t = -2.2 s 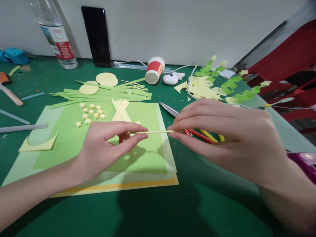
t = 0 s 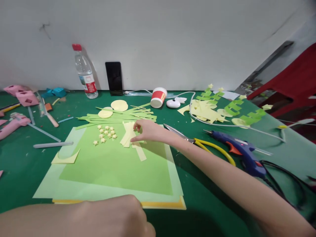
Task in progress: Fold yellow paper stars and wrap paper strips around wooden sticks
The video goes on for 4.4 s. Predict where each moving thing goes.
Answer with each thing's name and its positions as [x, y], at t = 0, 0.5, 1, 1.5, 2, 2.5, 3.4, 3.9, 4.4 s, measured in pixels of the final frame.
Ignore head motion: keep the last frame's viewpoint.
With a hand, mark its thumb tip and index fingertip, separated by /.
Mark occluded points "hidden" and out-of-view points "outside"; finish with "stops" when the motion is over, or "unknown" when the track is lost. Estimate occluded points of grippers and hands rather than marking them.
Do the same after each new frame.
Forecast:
pale yellow paper strip: [140, 151] [140, 151] [145, 147] [145, 148] [144, 141] [143, 144] [137, 139] [139, 136] [142, 138]
left hand: outside outside [138, 159]/[138, 161] [136, 151]/[139, 148] [131, 147]/[133, 149] [133, 146]/[134, 148] [138, 144]/[131, 146] [134, 136]/[131, 144] [135, 138]/[133, 146]
right hand: [134, 134]/[134, 130] [136, 139]/[138, 135] [142, 138]/[143, 134] [140, 141]/[141, 137] [144, 139]/[145, 136] [143, 138]/[137, 133] [148, 137]/[148, 140] [156, 131]/[155, 131] [158, 127]/[158, 131]

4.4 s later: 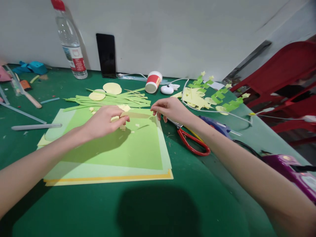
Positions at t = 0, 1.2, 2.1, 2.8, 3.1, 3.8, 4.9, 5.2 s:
pale yellow paper strip: [138, 115] [131, 134] [147, 142] [156, 111] [156, 101] [147, 146] [152, 156] [151, 159]
left hand: [129, 118]/[127, 127] [124, 124]/[117, 129] [122, 127]/[115, 132] [123, 126]/[117, 130] [127, 123]/[124, 126] [145, 128]/[144, 132] [147, 132]/[148, 135] [148, 137]/[147, 140]
right hand: [152, 109]/[152, 114] [128, 130]/[131, 133] [144, 128]/[149, 128] [155, 103]/[156, 100] [158, 96]/[159, 101] [144, 138]/[156, 150] [147, 142]/[164, 152] [146, 144]/[161, 155]

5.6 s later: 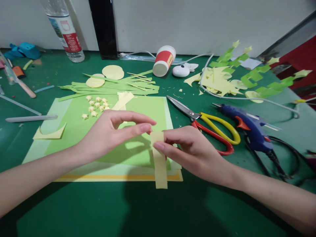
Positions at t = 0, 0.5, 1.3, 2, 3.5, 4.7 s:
pale yellow paper strip: [160, 160] [155, 159] [150, 154] [153, 155] [144, 166] [149, 160]
left hand: [150, 127]/[156, 128] [152, 137]/[151, 142] [152, 137]/[149, 140] [149, 128]/[150, 138] [154, 157]/[145, 159] [155, 146]/[154, 150]
right hand: [154, 143]/[176, 157] [151, 144]/[168, 161] [149, 145]/[163, 161] [154, 144]/[162, 157] [154, 152]/[154, 157] [155, 142]/[155, 145]

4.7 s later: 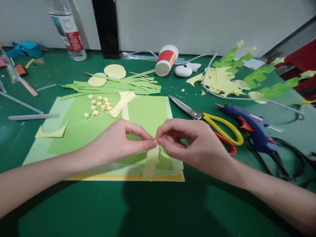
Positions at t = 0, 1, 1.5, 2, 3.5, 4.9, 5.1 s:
pale yellow paper strip: [152, 160] [154, 164] [153, 168] [151, 167] [155, 156] [154, 170] [154, 171]
left hand: [158, 146]/[156, 149] [157, 148]/[156, 157] [164, 154]/[153, 161] [157, 151]/[152, 159] [153, 142]/[151, 146] [154, 158]/[144, 160] [154, 161]/[145, 162]
right hand: [158, 142]/[157, 145] [158, 142]/[158, 147] [158, 150]/[160, 153] [163, 142]/[158, 150] [155, 148]/[159, 154] [159, 151]/[157, 158] [158, 157]/[158, 163]

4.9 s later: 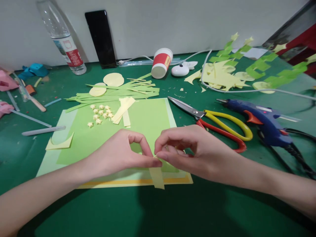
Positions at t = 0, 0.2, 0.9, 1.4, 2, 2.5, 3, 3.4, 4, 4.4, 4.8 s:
pale yellow paper strip: [157, 174] [157, 176] [155, 167] [155, 170] [151, 174] [159, 178] [156, 175] [164, 180] [159, 183] [159, 179] [163, 175]
left hand: [156, 162]/[147, 164] [157, 165]/[148, 167] [158, 150]/[155, 157] [155, 151]/[158, 156] [157, 157]/[154, 157] [154, 151]/[157, 153] [156, 159]/[158, 160] [159, 152]/[163, 158] [163, 156]/[168, 157] [162, 156]/[165, 159] [164, 156]/[167, 166]
right hand: [160, 155]/[159, 162] [160, 161]/[160, 167] [159, 148]/[158, 153] [159, 145]/[157, 153] [158, 152]/[160, 158] [158, 145]/[158, 152] [157, 150]/[160, 156] [160, 145]/[161, 153] [160, 150]/[159, 155] [159, 153]/[158, 155] [160, 147]/[163, 154]

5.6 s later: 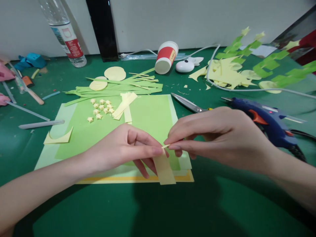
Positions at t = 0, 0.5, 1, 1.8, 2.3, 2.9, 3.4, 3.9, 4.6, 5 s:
pale yellow paper strip: [164, 166] [162, 163] [164, 159] [169, 143] [171, 143] [167, 142] [162, 144] [160, 132] [169, 137] [167, 142]
left hand: [166, 152]/[173, 160] [172, 155]/[178, 159] [168, 156]/[170, 170] [170, 155]/[173, 160] [169, 157]/[167, 154] [163, 143]/[173, 137] [159, 142]/[161, 147] [156, 135]/[160, 138] [160, 142]/[160, 150] [162, 145]/[161, 152]
right hand: [167, 149]/[168, 154] [165, 146]/[169, 153] [168, 149]/[171, 155] [168, 147]/[170, 148] [165, 154]/[159, 151] [162, 148]/[162, 161] [157, 156]/[155, 162] [170, 136]/[167, 146] [195, 144]/[177, 156] unknown

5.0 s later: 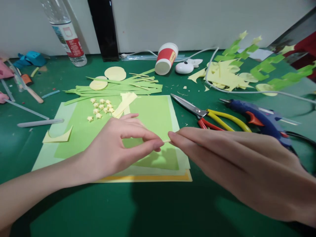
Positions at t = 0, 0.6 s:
left hand: [162, 144]/[161, 151] [157, 142]/[155, 143]

